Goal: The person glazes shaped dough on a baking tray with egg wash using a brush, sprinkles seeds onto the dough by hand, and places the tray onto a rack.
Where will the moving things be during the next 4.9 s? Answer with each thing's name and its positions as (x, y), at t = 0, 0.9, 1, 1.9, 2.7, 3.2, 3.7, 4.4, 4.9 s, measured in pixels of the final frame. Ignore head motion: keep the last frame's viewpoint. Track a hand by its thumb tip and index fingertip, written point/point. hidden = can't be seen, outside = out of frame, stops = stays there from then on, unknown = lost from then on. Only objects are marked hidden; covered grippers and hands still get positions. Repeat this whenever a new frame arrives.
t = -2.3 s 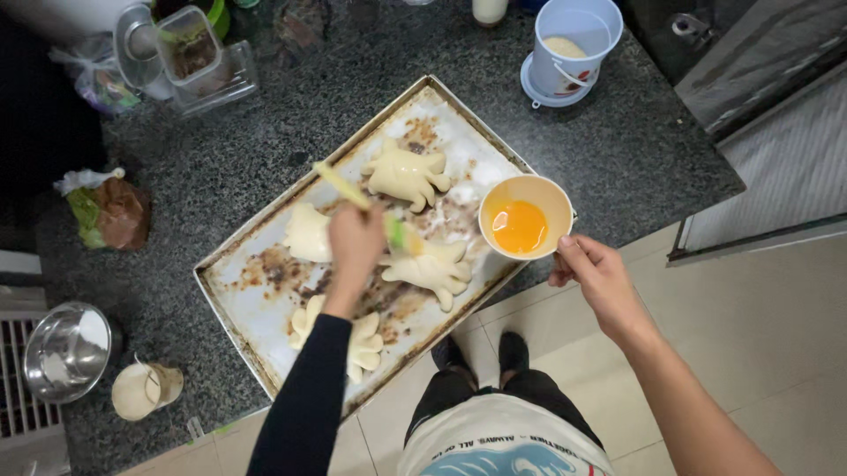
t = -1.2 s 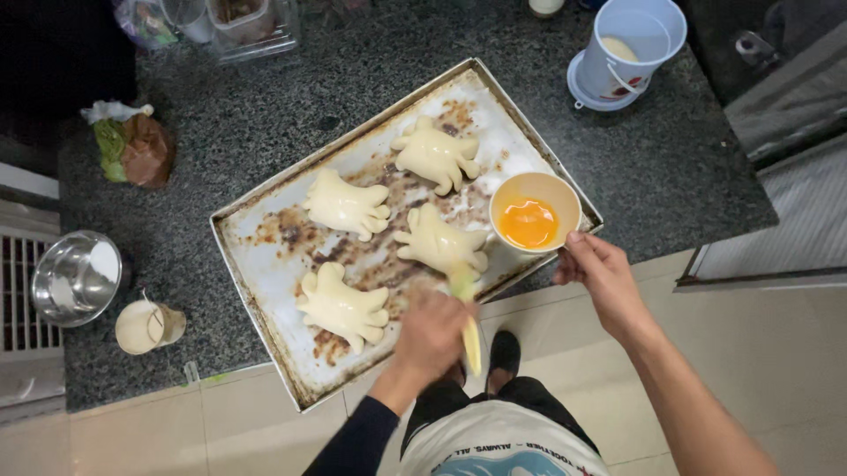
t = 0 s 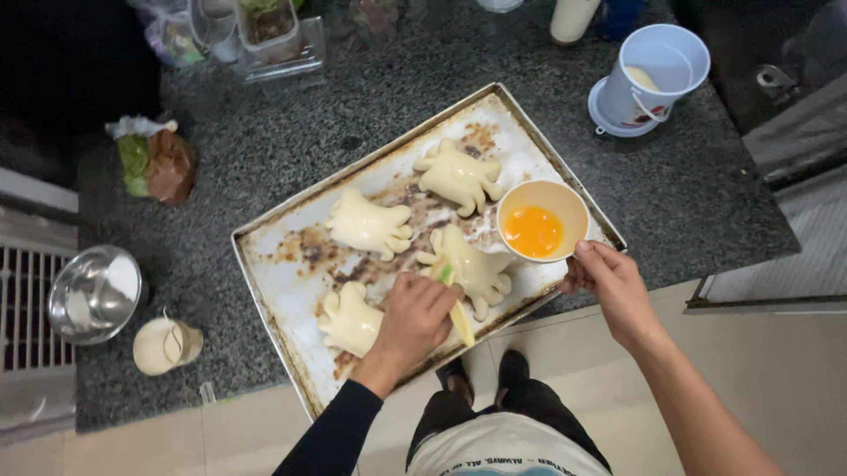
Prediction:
yellow and green pastry brush: (453, 304) (437, 240) (450, 262) (485, 300) (449, 275) (471, 303) (453, 292) (475, 316) (441, 290)
beige cup of egg wash: (543, 221) (563, 221) (564, 220) (567, 212) (578, 224) (567, 223) (567, 225) (567, 222) (553, 215)
left hand: (444, 291)/(451, 276) (426, 263)/(436, 246) (433, 271)/(444, 259) (464, 320)/(469, 309) (443, 280)/(437, 281) (456, 301)/(455, 289) (456, 296)/(455, 293) (465, 315)/(465, 304) (433, 299)/(431, 292)
right hand: (582, 245)/(574, 270) (582, 252)/(573, 276) (580, 250)/(570, 274) (566, 246)/(556, 271) (564, 250)/(553, 273) (559, 248)/(552, 273) (559, 251)/(549, 273) (559, 249)/(553, 275) (561, 243)/(555, 265)

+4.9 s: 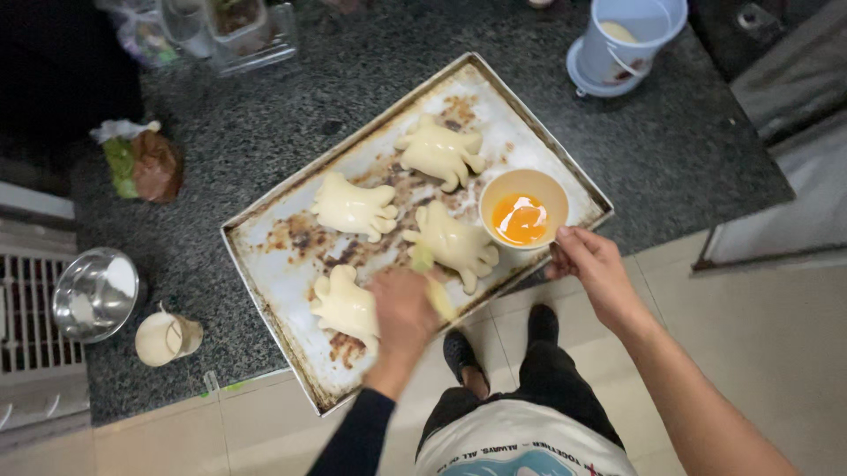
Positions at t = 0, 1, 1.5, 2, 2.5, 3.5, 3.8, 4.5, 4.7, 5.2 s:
yellow and green pastry brush: (431, 282) (481, 322) (494, 309) (491, 278) (563, 190) (725, 348) stops
beige cup of egg wash: (524, 209) (597, 237) (636, 249) (614, 249) (609, 207) (724, 345) stops
small light blue bucket of seeds: (627, 33) (627, 33) (627, 33) (627, 33) (627, 33) (627, 33) (616, 45) hidden hidden outside
left hand: (433, 289)/(431, 282) (461, 308)/(474, 294) (463, 293)/(474, 280) (461, 290)/(472, 263) (535, 206)/(538, 183) (534, 237)/(581, 200) (500, 232)/(522, 182) (427, 188)/(427, 147) (425, 198)/(431, 169) (409, 246)/(411, 246)
right hand: (564, 231)/(558, 254) (573, 232)/(567, 257) (578, 236)/(569, 260) (575, 239)/(572, 266) (594, 229)/(590, 252) (614, 144)/(632, 146) (602, 92)/(600, 112) (588, 111)/(603, 136) (502, 159)/(527, 179) (448, 220)/(472, 235)

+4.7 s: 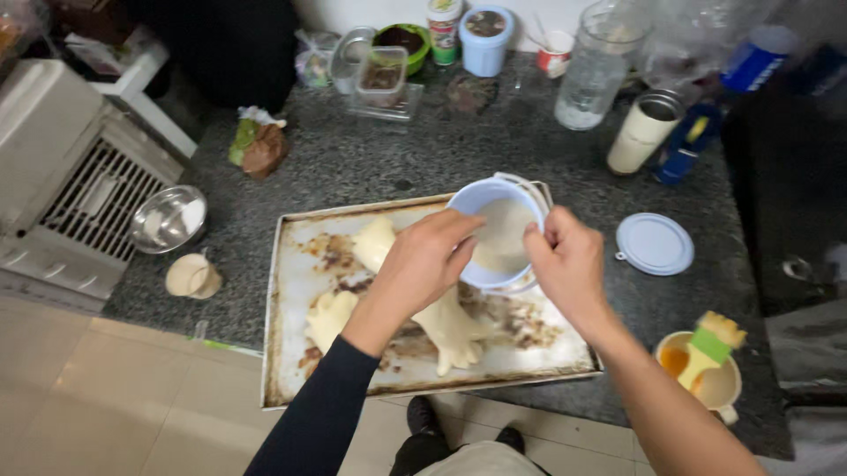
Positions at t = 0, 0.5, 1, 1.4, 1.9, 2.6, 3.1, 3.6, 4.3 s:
small light blue bucket of seeds: (496, 235) (338, 348) (385, 300) (440, 279) (484, 257) (592, 257) (654, 247) (672, 249) (698, 266)
left hand: (468, 244)/(477, 222) (440, 288)/(442, 289) (396, 239)/(401, 230) (376, 236)/(379, 230) (374, 245)/(379, 241) (508, 296)/(504, 302) (479, 226)/(484, 222) (447, 227)/(449, 222) (459, 236)/(460, 227)
right hand: (531, 226)/(549, 244) (479, 269)/(499, 285) (542, 250)/(559, 270) (561, 261)/(577, 283) (567, 262)/(582, 283) (546, 277)/(569, 294) (593, 276)/(609, 295) (606, 276)/(625, 296) (591, 281)/(608, 298)

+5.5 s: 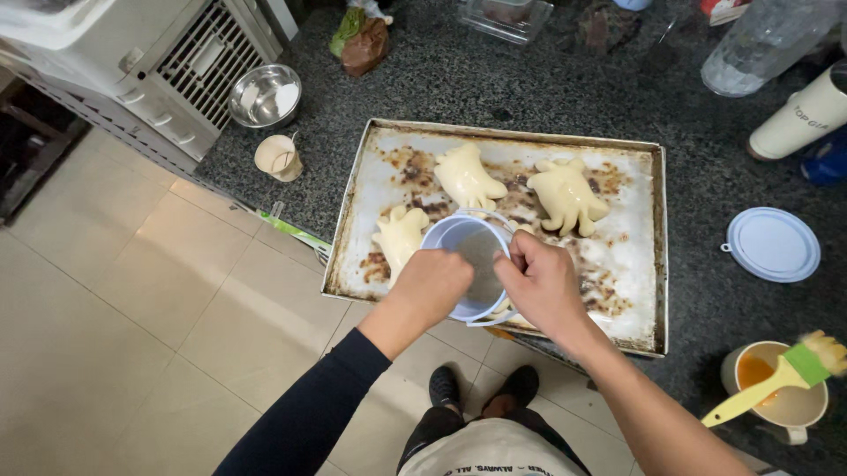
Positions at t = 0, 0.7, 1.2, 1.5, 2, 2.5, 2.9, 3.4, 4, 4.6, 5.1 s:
small light blue bucket of seeds: (470, 267) (505, 256) (512, 252) (520, 248) (526, 260) (534, 272) (558, 257) (566, 254) (569, 250) (549, 266) (635, 201)
left hand: (454, 282)/(453, 285) (400, 219)/(404, 212) (395, 212)/(401, 205) (396, 206)/(402, 202) (476, 242)/(488, 230) (529, 287)/(529, 291) (479, 208)/(486, 201) (445, 197)/(455, 194) (458, 196)/(466, 189) (549, 271)/(558, 271) (502, 244)/(516, 227)
right hand: (498, 256)/(522, 269) (539, 248)/(557, 265) (550, 246)/(568, 265) (559, 245)/(577, 267) (563, 254)/(584, 274) (571, 264)/(592, 286) (597, 253)/(616, 277) (605, 253)/(623, 278) (609, 249)/(624, 272) (588, 265)/(608, 283) (677, 214)/(677, 223)

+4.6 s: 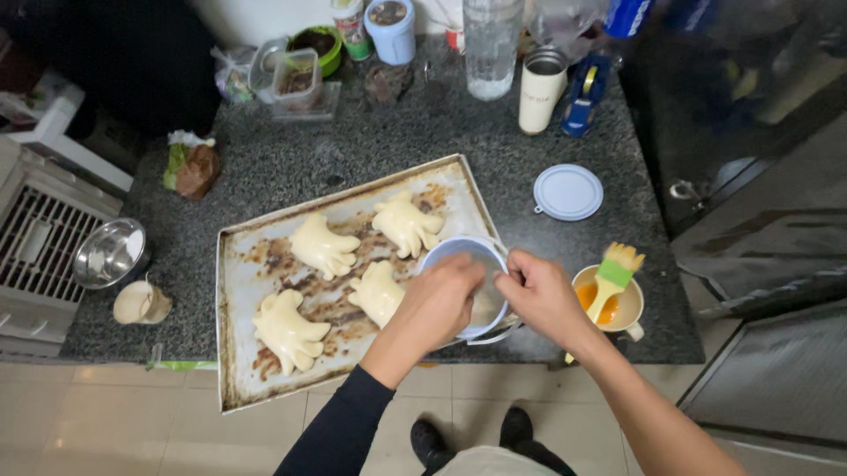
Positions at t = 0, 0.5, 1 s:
small light blue bucket of seeds: (466, 287) (527, 206) (555, 173)
left hand: (463, 292)/(471, 290) (409, 282)/(419, 263) (379, 276)/(383, 259)
right hand: (498, 276)/(520, 286) (563, 206)/(565, 214) (576, 182)/(571, 195)

